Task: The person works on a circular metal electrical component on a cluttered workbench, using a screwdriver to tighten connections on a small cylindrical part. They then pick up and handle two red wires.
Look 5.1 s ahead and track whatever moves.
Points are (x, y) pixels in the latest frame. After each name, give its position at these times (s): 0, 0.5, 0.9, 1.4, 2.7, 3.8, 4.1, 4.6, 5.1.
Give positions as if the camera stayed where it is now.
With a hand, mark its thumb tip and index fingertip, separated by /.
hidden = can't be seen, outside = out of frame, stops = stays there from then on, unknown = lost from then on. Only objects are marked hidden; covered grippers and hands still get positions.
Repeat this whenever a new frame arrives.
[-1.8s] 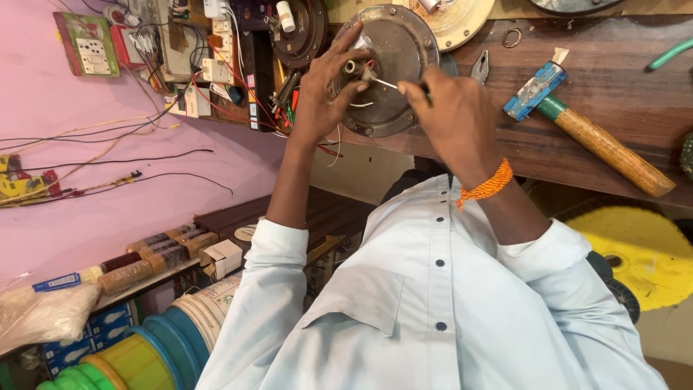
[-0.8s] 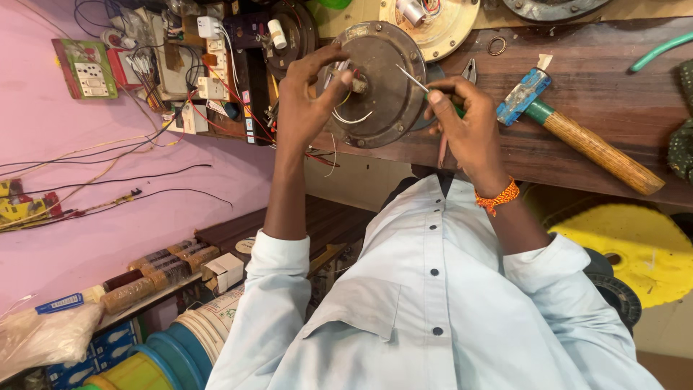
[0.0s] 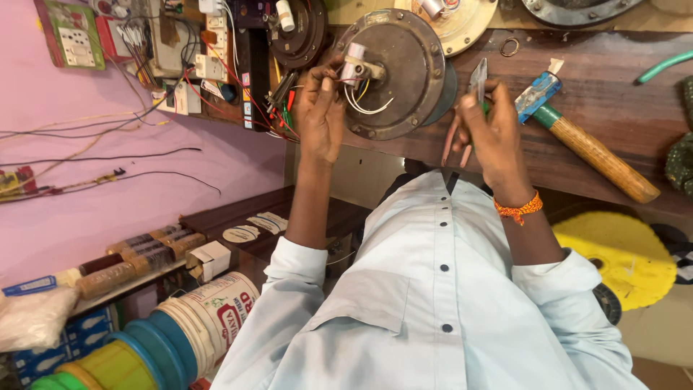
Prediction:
green-handled screwdriver: (483, 102) (444, 98) (442, 97) (428, 83) (471, 56) (450, 89) (444, 85) (453, 90) (464, 79)
short yellow wire: (363, 91) (363, 91) (373, 95) (387, 78) (404, 61) (405, 80) (404, 81) (406, 88) (410, 83)
left hand: (328, 78)/(331, 71) (359, 111)/(355, 104) (381, 118)/(376, 117) (396, 135)/(383, 134) (374, 80)/(382, 79) (404, 85)/(417, 65) (402, 88)/(414, 66) (394, 88)/(408, 76) (402, 83)/(411, 67)
right hand: (465, 97)/(468, 100) (417, 102)/(421, 107) (438, 101)/(435, 86) (405, 88)/(411, 76) (441, 58)/(449, 55) (428, 77)/(433, 72) (431, 82)/(435, 73) (439, 90)/(439, 84) (439, 77)/(438, 83)

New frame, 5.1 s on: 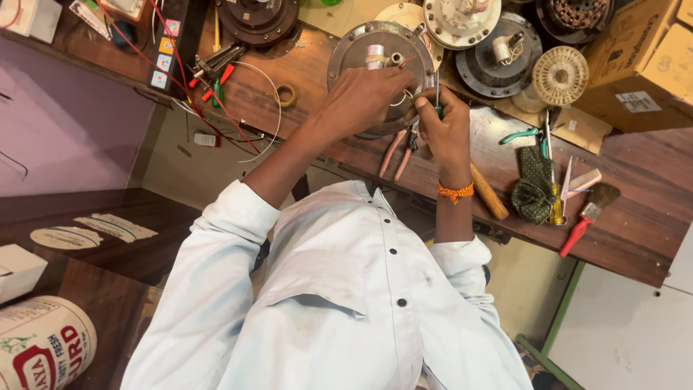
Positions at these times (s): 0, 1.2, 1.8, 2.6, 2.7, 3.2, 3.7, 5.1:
green-handled screwdriver: (439, 106) (437, 95) (428, 108) (422, 104) (424, 107) (418, 108) (423, 109) (442, 108)
left hand: (392, 93)/(406, 82) (381, 92)/(403, 78) (395, 92)/(407, 78) (399, 93)/(406, 81) (400, 97)/(402, 88) (397, 94)/(401, 82) (396, 92)/(402, 78) (407, 96)/(418, 47)
right hand: (420, 98)/(416, 104) (424, 90)/(415, 88) (407, 99)/(421, 86) (414, 96)/(417, 90) (411, 99)/(415, 97) (410, 91)/(412, 87) (407, 91)/(413, 84) (418, 92)/(421, 83)

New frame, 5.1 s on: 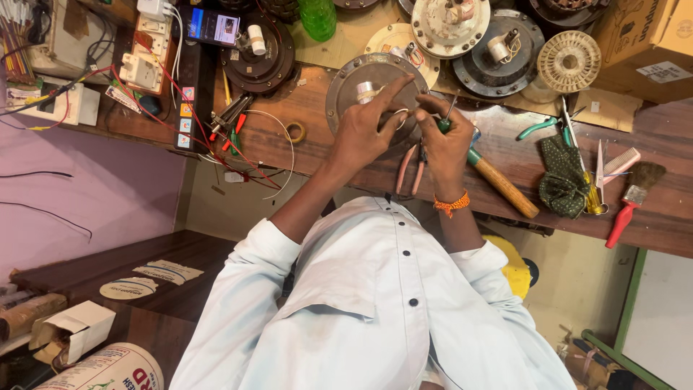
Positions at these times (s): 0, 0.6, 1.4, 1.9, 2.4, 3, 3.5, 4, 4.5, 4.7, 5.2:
green-handled screwdriver: (444, 122) (435, 122) (439, 128) (432, 127) (429, 133) (424, 135) (458, 153) (424, 135) (419, 111) (418, 115) (409, 114)
silver cylindrical capacitor: (365, 93) (365, 93) (365, 93) (375, 80) (377, 79) (377, 77) (366, 96) (352, 101) stops
left hand: (407, 118)/(408, 72) (402, 120)/(400, 105) (393, 114)/(398, 101) (389, 107)/(376, 100) (394, 108)/(378, 99) (392, 115)/(383, 83) (389, 108)/(382, 75) (371, 102)/(365, 83) (372, 103)/(366, 85) (370, 101)/(366, 85) (371, 101)/(370, 79)
right hand: (417, 111)/(420, 101) (413, 107)/(416, 111) (413, 116)/(412, 104) (400, 119)/(403, 109) (405, 120)/(407, 112) (407, 115)/(414, 114) (464, 130)/(474, 117) (402, 121)/(407, 120) (391, 96)/(393, 93) (391, 101)/(393, 94) (387, 104)/(385, 100)

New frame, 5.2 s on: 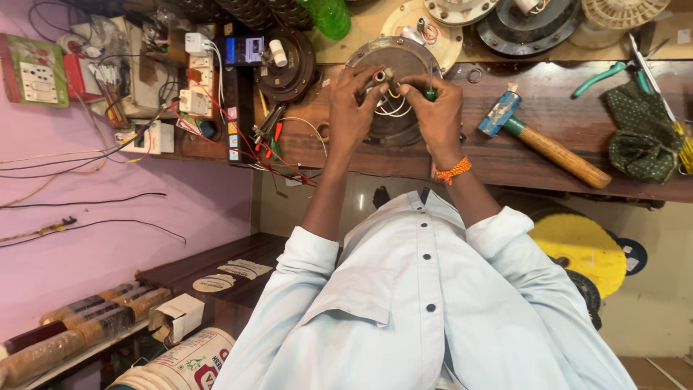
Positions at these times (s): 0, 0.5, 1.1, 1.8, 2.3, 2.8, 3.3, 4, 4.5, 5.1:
green-handled screwdriver: (430, 91) (428, 89) (429, 84) (448, 96) (435, 110) (433, 107) (435, 108) (437, 102) (429, 101) (418, 100)
short yellow wire: (394, 93) (392, 94) (390, 99) (386, 94) (381, 95) (378, 96) (379, 95) (379, 96) (379, 95) (388, 90)
left hand: (386, 86)/(382, 64) (386, 88)/(384, 65) (397, 113)/(391, 70) (387, 102)/(389, 75) (378, 106)/(386, 77) (374, 104)/(384, 74) (376, 105)/(385, 78) (376, 102)/(384, 77) (376, 103)/(385, 77) (385, 98)/(382, 73)
right hand: (404, 86)/(402, 82) (400, 86)/(401, 80) (398, 90)/(416, 89) (453, 100)/(451, 89) (427, 113)/(434, 102) (426, 114)/(433, 102) (427, 113)/(435, 100) (424, 95)/(444, 103) (425, 107)/(433, 87) (396, 99)/(398, 97)

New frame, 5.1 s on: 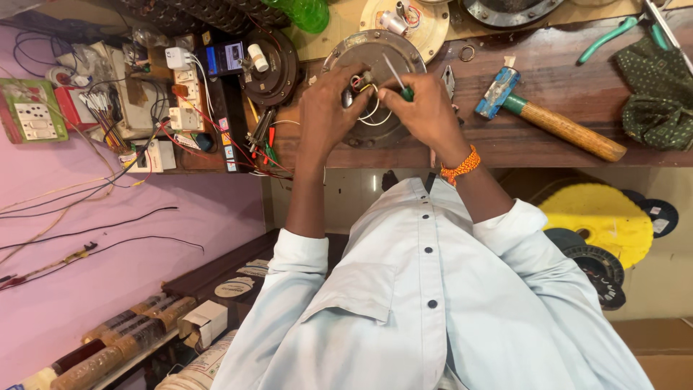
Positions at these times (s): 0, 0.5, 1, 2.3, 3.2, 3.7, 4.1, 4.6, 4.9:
green-handled screwdriver: (405, 90) (407, 82) (403, 85) (405, 79) (404, 81) (476, 69) (496, 65) (422, 72) (420, 74)
right hand: (381, 93)/(384, 88) (383, 82)/(386, 94) (383, 82)/(385, 87) (383, 80)/(382, 92) (381, 81)/(385, 91) (471, 85)/(495, 35) (474, 73)/(483, 48) (416, 66)/(443, 53) (412, 69)/(439, 61)

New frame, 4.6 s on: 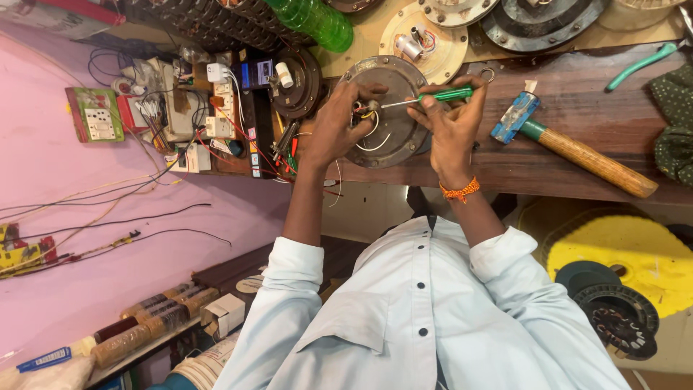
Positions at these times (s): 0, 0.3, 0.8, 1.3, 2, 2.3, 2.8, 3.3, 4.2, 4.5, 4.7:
green-handled screwdriver: (433, 97) (431, 99) (430, 96) (430, 100) (431, 99) (435, 95) (437, 91) (440, 88) (443, 86) (445, 81) (440, 79)
short yellow wire: (368, 115) (368, 116) (368, 115) (369, 115) (369, 116) (371, 115) (376, 114) (379, 114) (383, 112) stops
left hand: (373, 118)/(372, 97) (371, 120)/(370, 99) (371, 122)/(369, 101) (372, 122)/(369, 102) (370, 123)/(371, 102) (375, 122)/(374, 101) (381, 121)/(383, 92) (381, 122)/(384, 95) (387, 114)/(389, 90) stops
right hand: (426, 92)/(455, 79) (423, 95)/(452, 87) (422, 97)/(443, 87) (426, 100)/(450, 90) (418, 91)/(444, 79) (424, 86)/(444, 73) (427, 79)/(449, 65) (430, 78)/(452, 63) (428, 74)/(460, 56) (428, 73)/(462, 42) (427, 83)/(468, 32)

